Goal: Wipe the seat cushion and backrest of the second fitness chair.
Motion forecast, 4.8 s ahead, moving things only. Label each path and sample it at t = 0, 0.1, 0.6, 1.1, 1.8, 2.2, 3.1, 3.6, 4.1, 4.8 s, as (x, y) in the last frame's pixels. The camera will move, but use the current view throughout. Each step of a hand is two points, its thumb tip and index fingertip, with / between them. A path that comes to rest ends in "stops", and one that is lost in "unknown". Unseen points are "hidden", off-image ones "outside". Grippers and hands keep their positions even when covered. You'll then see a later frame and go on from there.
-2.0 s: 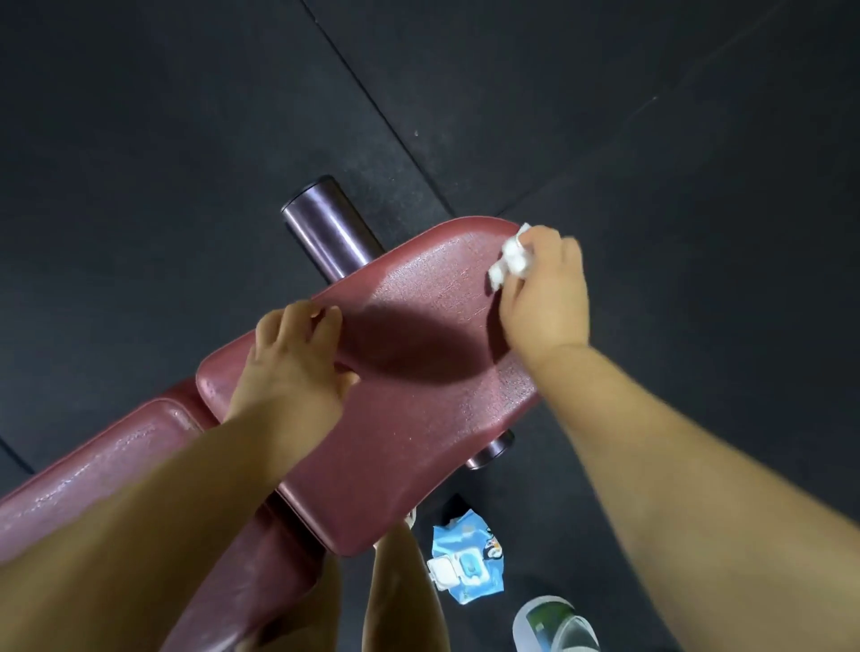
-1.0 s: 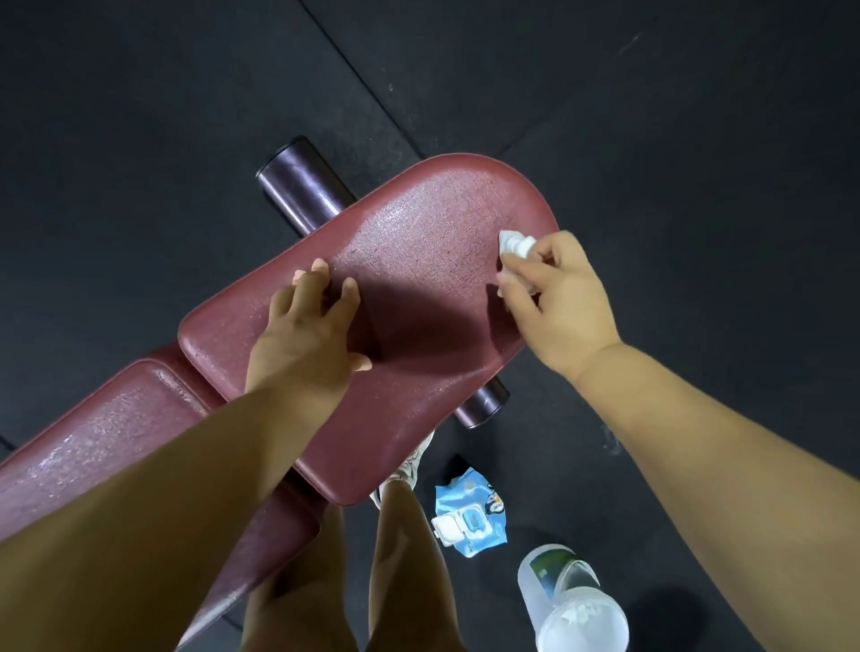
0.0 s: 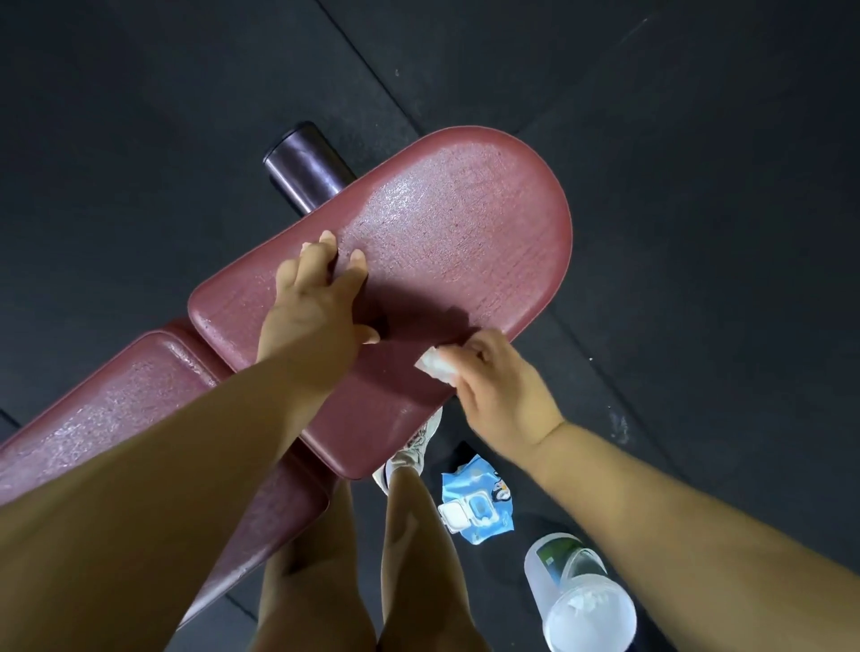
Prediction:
crumpled white wet wipe: (437, 364) (468, 316) (405, 386) (353, 435) (407, 221) (274, 271) (193, 361) (104, 367) (147, 400) (176, 454)
left hand: (379, 330)/(362, 245) (372, 330)/(363, 255) (329, 398)/(321, 318) (307, 393)/(316, 325) (235, 382)/(211, 297) (202, 372)/(176, 313) (132, 498)/(73, 417) (109, 509)/(47, 441) (87, 526)/(28, 454) (113, 563)/(65, 495)
right hand: (456, 369)/(436, 353) (493, 313)/(476, 293) (423, 383)/(401, 381) (337, 454)/(355, 440) (418, 233)/(410, 202) (270, 276)/(282, 264) (199, 363)/(184, 337) (112, 387)/(100, 357) (153, 424)/(149, 389) (200, 461)/(160, 432)

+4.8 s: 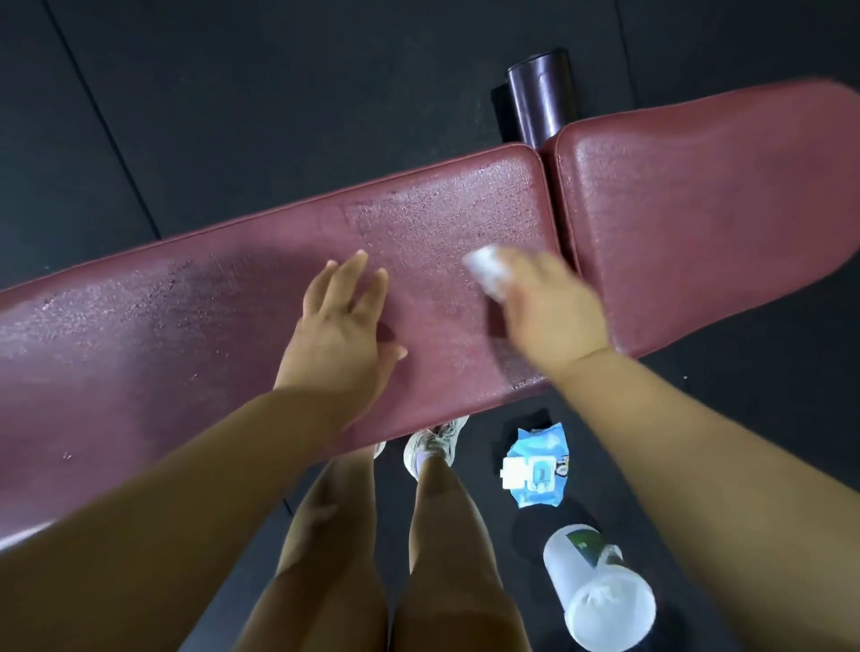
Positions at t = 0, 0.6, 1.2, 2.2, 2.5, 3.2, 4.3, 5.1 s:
crumpled white wet wipe: (486, 269) (551, 312) (426, 387) (292, 368) (463, 242) (272, 292) (180, 277) (159, 405)
left hand: (404, 343)/(380, 263) (405, 373)/(391, 290) (348, 416)/(335, 334) (256, 394)/(252, 316) (224, 380)/(203, 291) (229, 378)/(215, 296) (130, 389)/(84, 303) (127, 385)/(84, 307)
right hand: (507, 284)/(483, 242) (547, 324)/(551, 290) (441, 398)/(438, 358) (306, 380)/(293, 332) (473, 247)/(484, 218) (295, 298)/(255, 257) (210, 276)/(166, 245) (166, 439)/(155, 388)

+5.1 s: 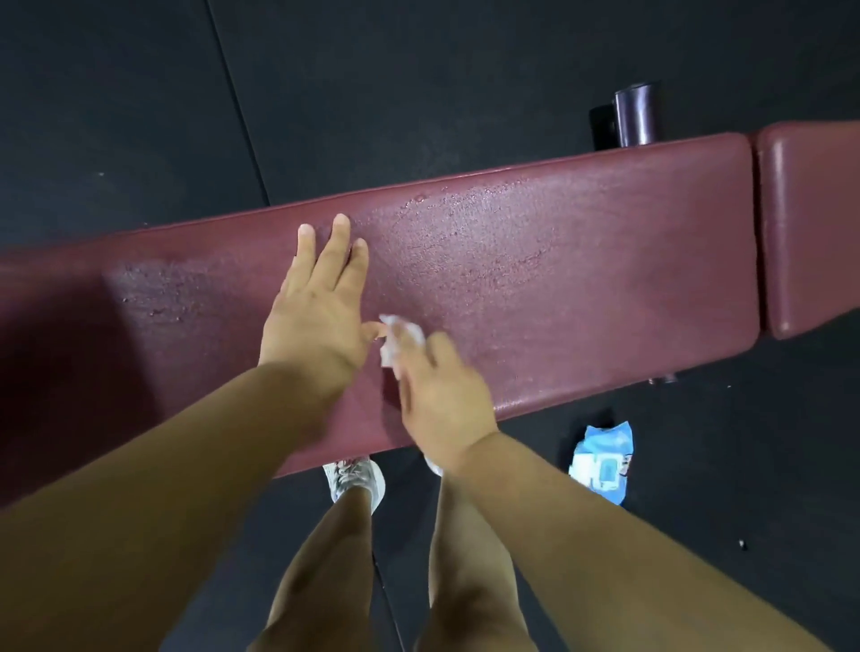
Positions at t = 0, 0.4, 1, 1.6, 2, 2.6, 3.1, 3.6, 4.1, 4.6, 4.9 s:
crumpled white wet wipe: (399, 340) (489, 347) (385, 421) (314, 456) (323, 359) (272, 364) (237, 293) (175, 289) (104, 290) (91, 363) (134, 352)
left hand: (384, 314)/(357, 232) (376, 405)/(366, 325) (370, 394)/(366, 318) (282, 422)/(264, 346) (276, 409)/(263, 341) (246, 406)/(197, 305) (245, 399)/(199, 303) (206, 397)/(163, 317) (122, 443)/(24, 374) (94, 454)/(3, 378) (69, 510)/(21, 455)
right hand: (406, 375)/(395, 323) (494, 370)/(509, 325) (393, 468)/(387, 403) (348, 494)/(313, 447) (340, 392)/(320, 339) (310, 369)/(268, 338) (262, 295)/(221, 250) (182, 295)/(170, 247) (107, 299)/(98, 265) (112, 362)/(72, 325) (140, 345)/(102, 322)

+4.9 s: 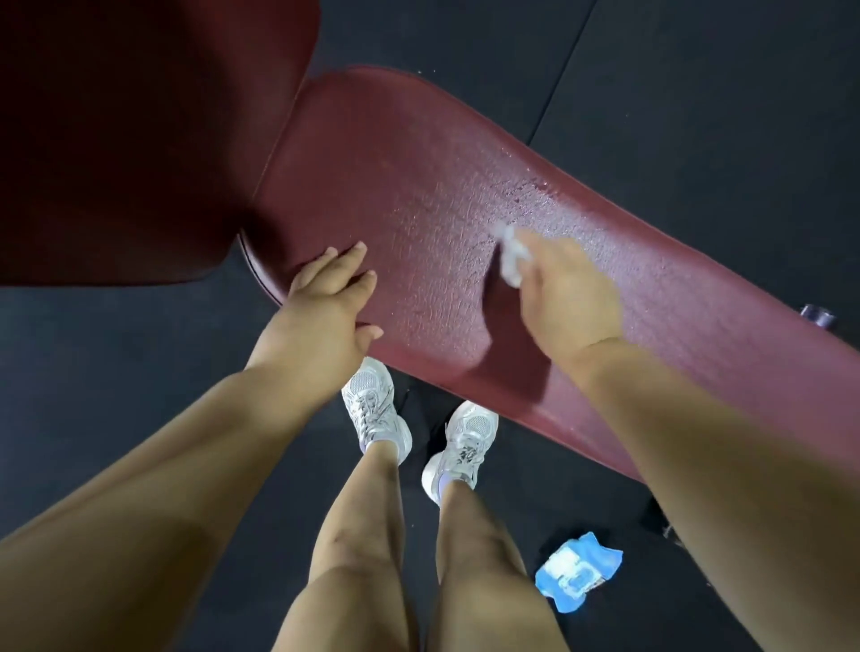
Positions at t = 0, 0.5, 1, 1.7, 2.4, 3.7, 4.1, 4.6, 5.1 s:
crumpled white wet wipe: (511, 254) (518, 248) (428, 217) (424, 163) (326, 190) (350, 356) (303, 346) (279, 326) hidden
left hand: (376, 324)/(373, 260) (378, 322)/(374, 262) (373, 324)/(333, 258) (376, 319)/(332, 258) (366, 321)/(348, 296) (308, 344)/(283, 323) (300, 359)/(278, 338) (273, 380)/(251, 361) (311, 443)/(293, 430)
right hand: (527, 255)/(508, 218) (536, 243)/(517, 220) (446, 214)/(413, 179) (431, 156)/(420, 122) (313, 201)/(294, 162) (361, 339)/(344, 348) (312, 337)/(317, 340) (269, 312)/(274, 323) (371, 346)/(374, 362)

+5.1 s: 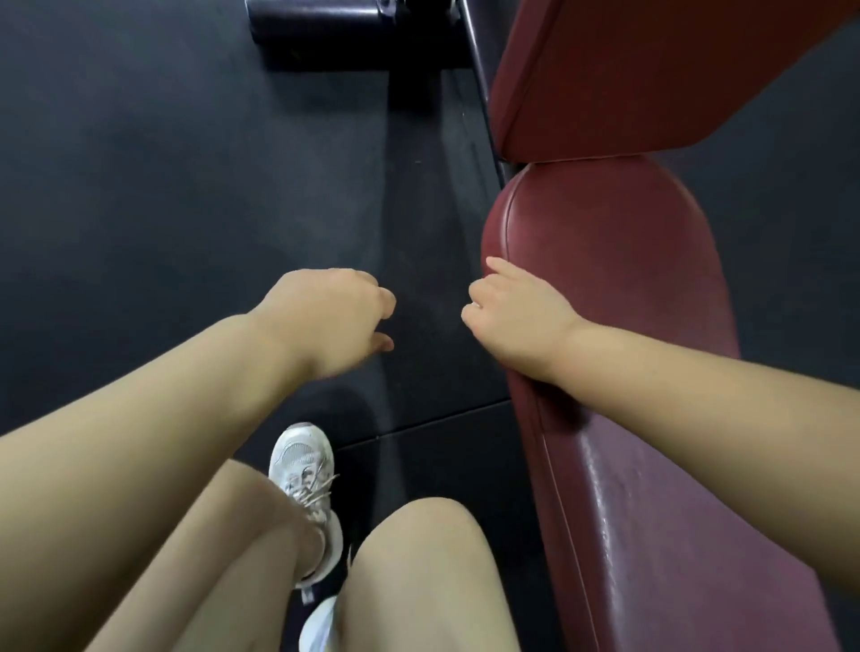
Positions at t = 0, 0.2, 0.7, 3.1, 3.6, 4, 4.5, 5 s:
left hand: (399, 332)/(385, 313) (396, 381)/(381, 357) (380, 449)/(372, 421) unknown
right hand: (512, 325)/(506, 336) (546, 433)/(535, 438) (540, 497)/(540, 507) outside outside outside outside unknown

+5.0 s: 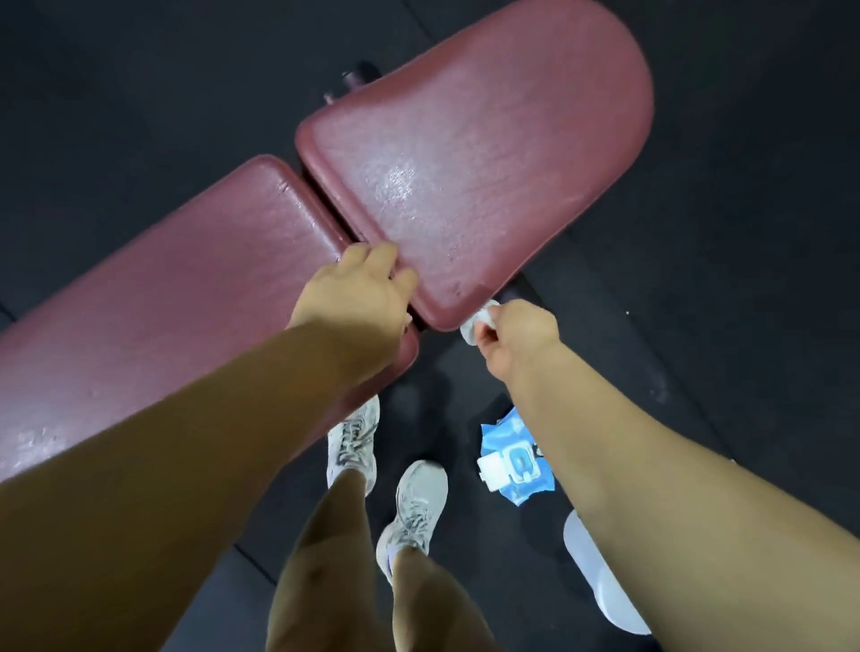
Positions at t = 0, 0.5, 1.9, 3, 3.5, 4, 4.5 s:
crumpled white wet wipe: (483, 305) (538, 262) (617, 23) (385, 63) (256, 142) (151, 217) (12, 314)

